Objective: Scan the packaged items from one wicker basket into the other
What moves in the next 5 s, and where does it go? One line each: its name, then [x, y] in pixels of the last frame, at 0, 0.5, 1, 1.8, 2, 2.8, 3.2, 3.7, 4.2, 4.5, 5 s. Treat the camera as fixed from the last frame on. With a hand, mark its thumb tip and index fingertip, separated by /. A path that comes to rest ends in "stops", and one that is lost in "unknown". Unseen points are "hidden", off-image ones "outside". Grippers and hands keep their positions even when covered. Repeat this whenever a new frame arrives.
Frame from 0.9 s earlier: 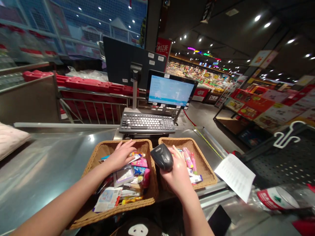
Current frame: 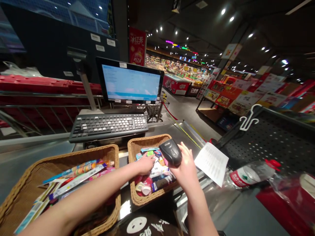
black handheld barcode scanner: [171, 152] [171, 149] [171, 149] [163, 151] [160, 152] [149, 158] [140, 161] [123, 166] [104, 171] [100, 172] [102, 174]
slim white pack with blue ends: hidden hidden hidden [144, 144] [143, 142] [136, 143] [126, 146] [101, 153] [81, 164] [85, 166] [81, 165]
left hand: [148, 173]/[150, 173] [151, 166]/[150, 168] unknown
right hand: [172, 163]/[171, 149] [172, 158]/[171, 145] [172, 158]/[172, 146] [167, 160]/[163, 147] [165, 163]/[160, 148] [152, 168]/[148, 153] [144, 172]/[138, 158] [128, 177]/[121, 164] [110, 184]/[103, 169] [105, 186]/[97, 172] [109, 187]/[101, 173]

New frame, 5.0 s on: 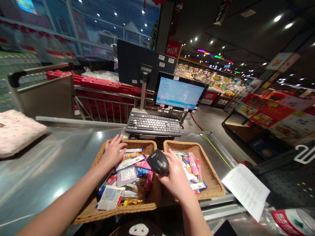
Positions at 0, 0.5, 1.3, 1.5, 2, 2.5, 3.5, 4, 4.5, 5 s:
black handheld barcode scanner: [158, 162] [193, 161] [220, 164] [221, 164] [221, 163] [224, 164] [195, 162] [180, 161] [168, 160] [163, 161]
long white pack with purple end: hidden hidden hidden hidden hidden [201, 176] [179, 143] [162, 139] [145, 145] [138, 160]
left hand: [125, 149]/[127, 146] [167, 151]/[168, 148] [200, 190]/[200, 181] [195, 191]/[197, 186] [194, 181]/[202, 180] [194, 172]/[197, 175] [166, 138]/[163, 143] [150, 136]/[149, 141] [135, 142]/[134, 148] [131, 156]/[129, 161]
right hand: [163, 174]/[157, 161] [195, 171]/[193, 158] [221, 174]/[220, 161] [221, 173]/[220, 161] [222, 172]/[221, 160] [225, 173]/[224, 160] [199, 172]/[195, 157] [183, 172]/[178, 156] [172, 171]/[167, 159] [166, 172]/[162, 159]

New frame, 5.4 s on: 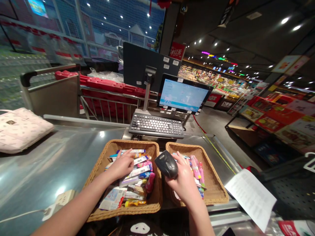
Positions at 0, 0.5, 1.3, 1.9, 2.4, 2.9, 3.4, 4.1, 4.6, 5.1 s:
black handheld barcode scanner: [166, 164] [197, 163] [217, 168] [219, 166] [219, 165] [208, 160] [190, 157] [160, 156] [148, 161] [147, 164]
small pink stationery pack: hidden hidden [175, 166] [184, 172] [193, 161] [189, 136] [175, 131] [150, 131] [139, 134] [138, 137]
left hand: [131, 166]/[132, 169] [148, 160]/[148, 158] [175, 186]/[177, 175] [179, 171]/[180, 171] [185, 159]/[186, 159] [181, 136]/[182, 136] [167, 131]/[169, 130] [143, 132]/[146, 130] [133, 135]/[137, 133] [131, 139]/[135, 135]
right hand: [170, 176]/[165, 164] [197, 173]/[196, 159] [218, 178]/[216, 164] [221, 177]/[220, 164] [220, 174]/[218, 161] [211, 170]/[208, 153] [194, 168]/[190, 152] [165, 169]/[159, 152] [151, 176]/[146, 156] [149, 179]/[145, 160]

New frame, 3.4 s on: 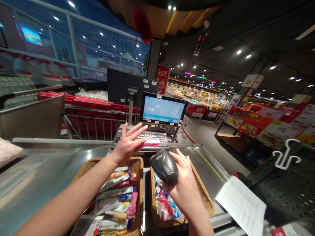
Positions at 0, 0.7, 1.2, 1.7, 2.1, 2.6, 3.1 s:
black handheld barcode scanner: [164, 167] [134, 169] [121, 176] [119, 179] [118, 182] [122, 183] [138, 178]
small pink stationery pack: [152, 142] [135, 144] [128, 147] [129, 149] [125, 157] [122, 178] [126, 181]
left hand: [144, 144]/[147, 142] [120, 147]/[124, 144] [109, 151]/[114, 148] [106, 155]/[112, 151] [103, 163]/[108, 160] [105, 183]/[109, 180] [120, 186]/[122, 178]
right hand: [168, 178]/[163, 161] [139, 183]/[133, 165] [123, 192]/[119, 171] [120, 197]/[117, 176] [120, 200]/[117, 179] [123, 198]/[119, 183] [140, 190]/[136, 179]

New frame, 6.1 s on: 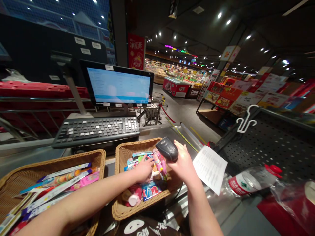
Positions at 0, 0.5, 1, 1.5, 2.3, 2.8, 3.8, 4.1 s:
black handheld barcode scanner: [167, 149] [165, 148] [142, 148] [107, 147] [81, 167] [77, 185] [106, 182] [147, 165]
small pale yellow and pink pack: [153, 168] [153, 160] [127, 133] [95, 128] [62, 144] [60, 186] hidden hidden
left hand: [149, 181]/[150, 175] [145, 161]/[148, 156] [116, 137]/[121, 132] [79, 132]/[85, 126] [44, 150]/[53, 141] [45, 195]/[48, 186] [86, 193]/[92, 182] [121, 172]/[121, 168]
right hand: [168, 159]/[167, 147] [166, 158]/[164, 146] [145, 159]/[142, 143] [112, 160]/[106, 143] [88, 180]/[78, 164] [80, 200]/[75, 185] [107, 197]/[103, 182] [146, 178]/[148, 158]

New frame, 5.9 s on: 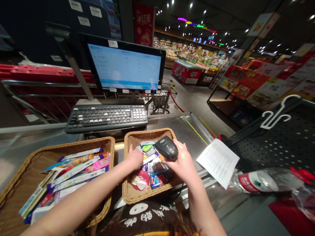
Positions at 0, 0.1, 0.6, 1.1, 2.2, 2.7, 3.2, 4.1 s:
black handheld barcode scanner: [166, 148] [167, 148] [171, 148] [173, 148] [173, 150] [172, 149] [147, 153] [76, 177]
narrow white pack with dark blue tip: [150, 159] [149, 159] [147, 158] [141, 160] [132, 151] [132, 151] [132, 151] hidden
white and blue pen pack: hidden hidden hidden hidden [152, 151] [153, 148] [135, 133] [60, 141]
right hand: [166, 159]/[166, 143] [167, 159]/[166, 144] [169, 158]/[170, 142] [171, 158]/[172, 142] [172, 160]/[172, 143] [169, 159]/[171, 144] [152, 164]/[148, 147] [88, 191]/[74, 169]

